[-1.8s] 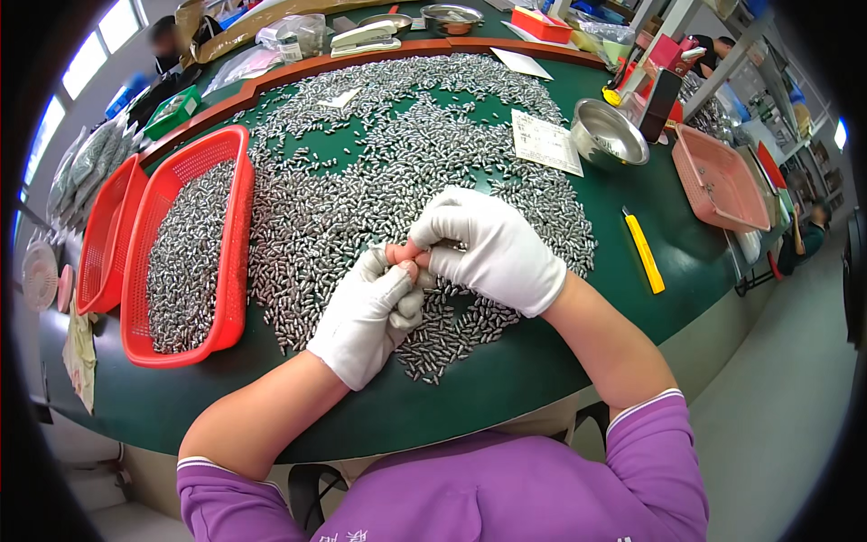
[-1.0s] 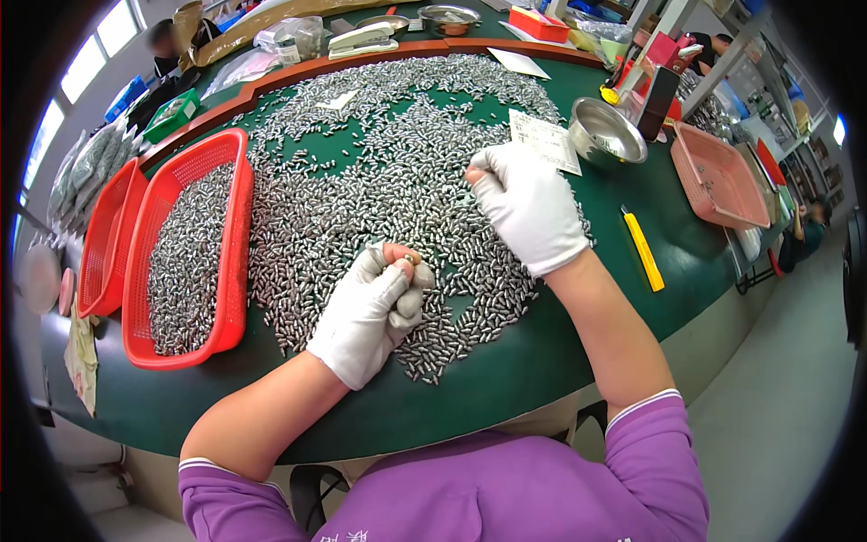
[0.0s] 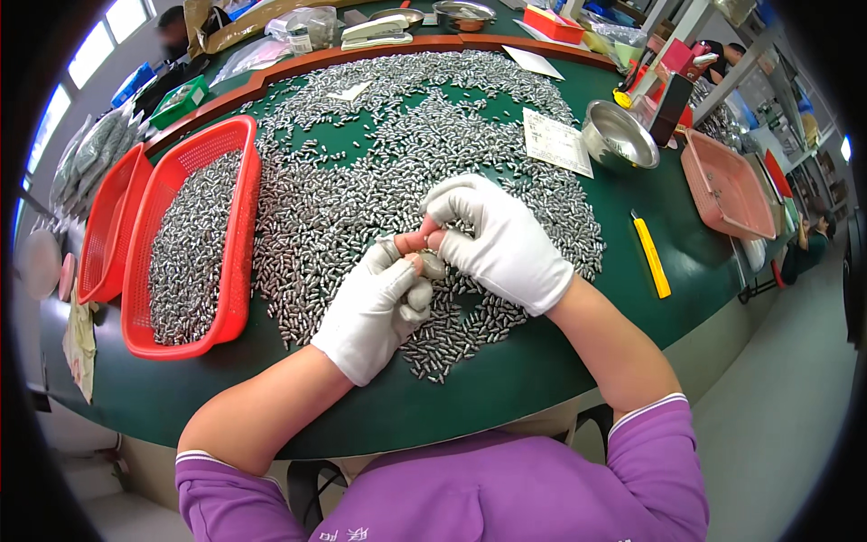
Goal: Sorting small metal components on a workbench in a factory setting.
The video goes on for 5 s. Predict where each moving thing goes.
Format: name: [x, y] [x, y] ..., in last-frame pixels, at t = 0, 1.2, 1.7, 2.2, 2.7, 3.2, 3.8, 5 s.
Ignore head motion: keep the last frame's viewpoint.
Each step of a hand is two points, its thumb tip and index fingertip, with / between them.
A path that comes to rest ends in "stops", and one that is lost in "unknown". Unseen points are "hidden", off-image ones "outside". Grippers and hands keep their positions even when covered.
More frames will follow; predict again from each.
right hand: [439, 240]/[440, 230] [434, 253]/[434, 237] [435, 254]/[427, 239] [448, 232]/[448, 223] [445, 234]/[450, 225] [439, 233]/[436, 222] [429, 249]/[428, 237] [483, 167]/[498, 154]

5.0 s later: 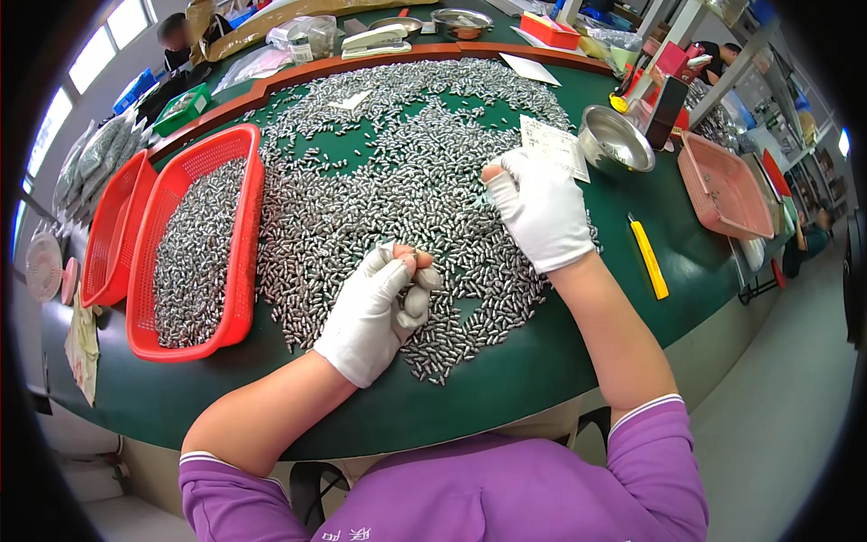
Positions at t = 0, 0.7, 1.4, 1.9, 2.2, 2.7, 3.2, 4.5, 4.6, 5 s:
left hand: [414, 258]/[416, 259] [392, 244]/[414, 267] [406, 246]/[417, 256] [395, 246]/[412, 250] [401, 248]/[409, 255] [402, 246]/[418, 257] [393, 244]/[414, 268] [414, 252]/[424, 255] stops
right hand: [482, 173]/[497, 161] [427, 242]/[433, 238] [425, 252]/[430, 241] [422, 259]/[418, 244] [454, 217]/[459, 208] [432, 255]/[423, 236] [431, 235]/[431, 237] [437, 242]/[430, 232] [454, 226]/[451, 215] [454, 235]/[458, 227]

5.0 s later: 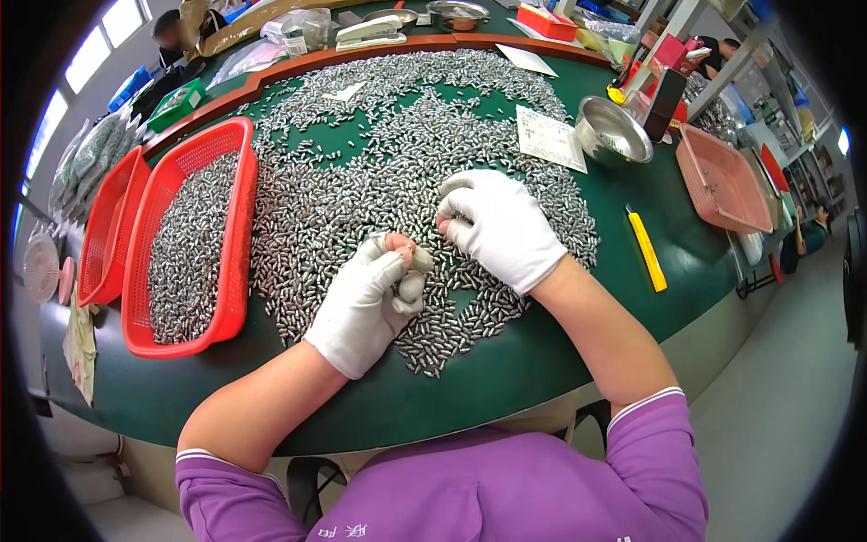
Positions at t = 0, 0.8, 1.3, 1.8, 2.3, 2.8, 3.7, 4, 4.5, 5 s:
small silver metal component: hidden hidden hidden hidden hidden hidden [421, 288] [436, 298] stops
left hand: [403, 250]/[406, 247] [409, 250]/[418, 252] [404, 250]/[409, 250] [402, 250]/[399, 253] [382, 252]/[378, 236] [410, 271]/[405, 270] [419, 286]/[416, 289] [432, 300]/[426, 298] stops
right hand: [445, 227]/[449, 219] [438, 226]/[424, 215] [428, 253]/[426, 240] [458, 250]/[461, 236] [445, 212]/[450, 212] [430, 275]/[428, 262] [469, 256]/[468, 242] [449, 298]/[451, 282] [454, 300]/[469, 290] [448, 301]/[465, 288]

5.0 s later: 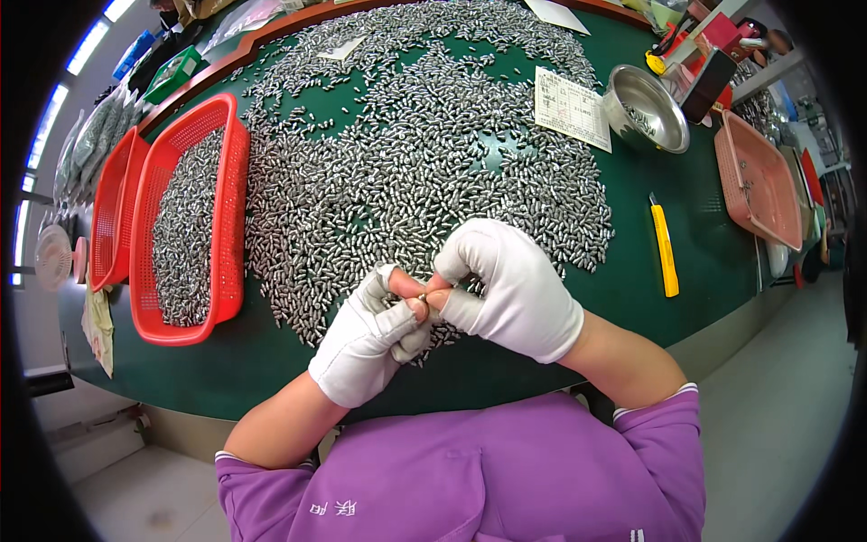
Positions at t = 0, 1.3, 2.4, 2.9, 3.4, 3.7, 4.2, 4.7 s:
yellow utility knife: [664, 248] [664, 248] [673, 228] [693, 279] [580, 363] [553, 371] stops
left hand: [415, 303]/[409, 296] [164, 240]/[163, 241] [496, 328]/[504, 329] [505, 337]/[512, 339] [509, 351]/[514, 348] [506, 352]/[509, 351] [510, 353]/[506, 357] [512, 357]/[510, 357]
right hand: [435, 297]/[452, 288] [747, 308]/[743, 308] [662, 255]/[671, 246] [680, 300]/[688, 270] [584, 398]/[592, 359] [568, 407]/[562, 371] [573, 410]/[562, 374] [577, 410]/[559, 374]

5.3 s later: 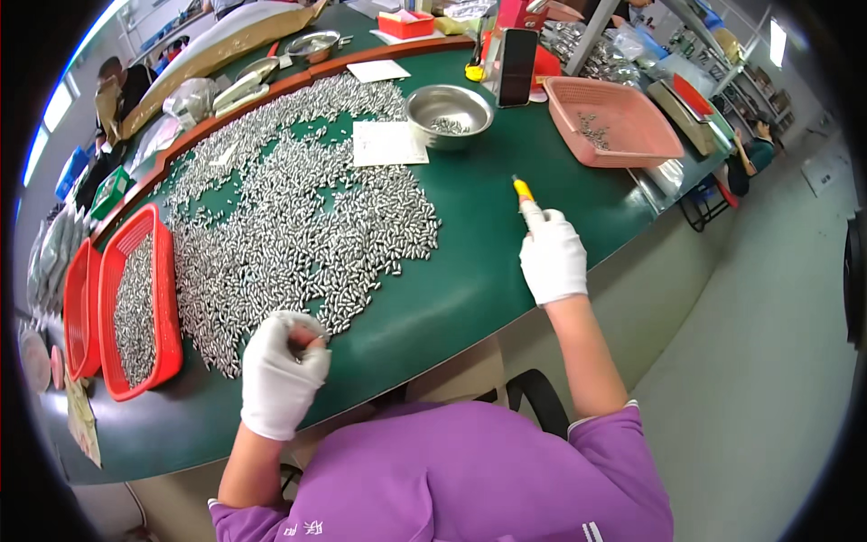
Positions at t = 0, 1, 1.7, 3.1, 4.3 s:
yellow utility knife: [524, 194] [503, 191] stops
left hand: [312, 343]/[312, 337] [252, 298]/[255, 293] [277, 308]/[283, 303] [286, 306]/[292, 302] [276, 300]/[283, 294]
right hand: [532, 232]/[525, 202] [305, 264]/[302, 259] [298, 293]/[265, 254] [292, 315]/[286, 301] [325, 271]/[323, 264]

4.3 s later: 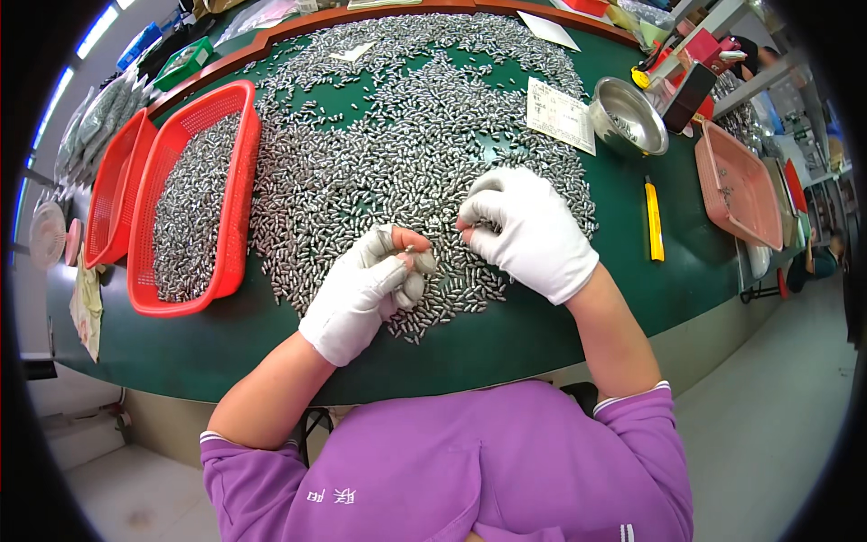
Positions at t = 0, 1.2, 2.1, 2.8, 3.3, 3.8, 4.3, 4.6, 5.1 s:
left hand: [414, 253]/[419, 245] [422, 259]/[424, 261] [422, 256]/[435, 253] [412, 254]/[422, 256] [424, 264]/[430, 267] stops
right hand: [472, 233]/[474, 225] [444, 257]/[443, 244] [476, 237]/[477, 226] [454, 253]/[460, 244] [441, 256]/[441, 246] [463, 232]/[459, 216] [445, 243]/[451, 233] [437, 267]/[435, 249] [459, 232]/[463, 222]

